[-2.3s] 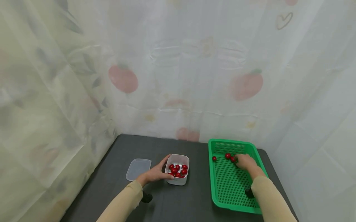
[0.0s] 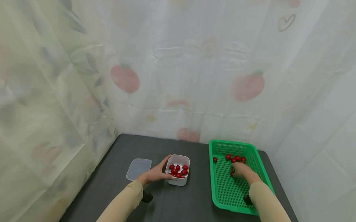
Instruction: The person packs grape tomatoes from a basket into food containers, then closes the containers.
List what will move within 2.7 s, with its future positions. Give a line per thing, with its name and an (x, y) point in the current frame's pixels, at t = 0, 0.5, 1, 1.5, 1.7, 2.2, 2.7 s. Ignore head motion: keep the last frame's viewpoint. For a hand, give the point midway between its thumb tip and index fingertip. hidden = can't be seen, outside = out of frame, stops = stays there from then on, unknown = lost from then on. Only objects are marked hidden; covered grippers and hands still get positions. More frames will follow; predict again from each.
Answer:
red grape tomato: (232, 175) (226, 163) (211, 154) (197, 154) (191, 156) (184, 159) (181, 165)
right hand: (230, 175) (222, 164) (207, 155) (193, 155) (187, 156) (179, 161) (177, 162)

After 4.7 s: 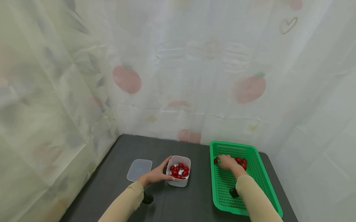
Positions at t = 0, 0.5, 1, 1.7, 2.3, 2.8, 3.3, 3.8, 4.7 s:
red grape tomato: (216, 162) (215, 162) (216, 163) (218, 166) (220, 169) (221, 160) (210, 152) (196, 154) (183, 162)
right hand: (214, 162) (215, 163) (214, 164) (214, 170) (217, 173) (216, 161) (206, 153) (192, 155) (179, 163)

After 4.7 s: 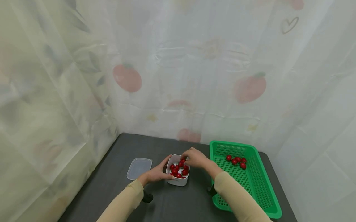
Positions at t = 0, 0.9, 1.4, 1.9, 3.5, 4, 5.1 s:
red grape tomato: (234, 162) (234, 162) hidden hidden (233, 165) (232, 168) (232, 173)
right hand: (179, 162) (187, 157) (207, 155) (222, 156) (229, 166) (228, 170) (228, 173)

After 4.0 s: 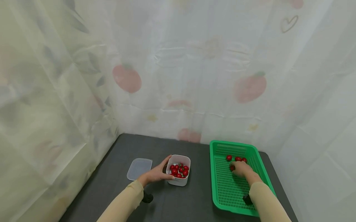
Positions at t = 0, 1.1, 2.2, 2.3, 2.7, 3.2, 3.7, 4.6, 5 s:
red grape tomato: (232, 168) (232, 172) (205, 157) (203, 156) (195, 157) (186, 158) (180, 160) (178, 165) hidden
right hand: (229, 170) (229, 172) (200, 157) (198, 157) (190, 157) (182, 159) (175, 161) (174, 166) (176, 164)

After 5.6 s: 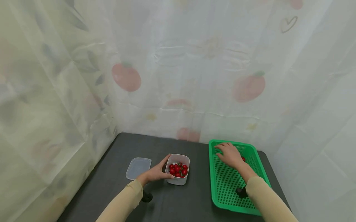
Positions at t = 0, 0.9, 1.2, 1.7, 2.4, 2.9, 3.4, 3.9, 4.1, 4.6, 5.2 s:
red grape tomato: hidden hidden hidden (238, 168) (231, 172) (231, 172) (231, 173) (230, 172) (229, 172) (228, 169) (219, 157)
right hand: (212, 152) (234, 164) (235, 166) (234, 168) (226, 171) (228, 173) (228, 173) (227, 174) (226, 173) (224, 170) (216, 157)

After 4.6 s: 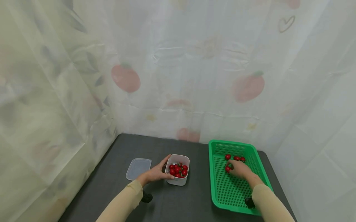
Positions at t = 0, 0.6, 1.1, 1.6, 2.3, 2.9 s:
red grape tomato: (228, 169) (218, 157) (203, 155) (191, 157) (180, 164) (178, 167)
right hand: (224, 170) (215, 157) (199, 156) (187, 158) (177, 165) (175, 166)

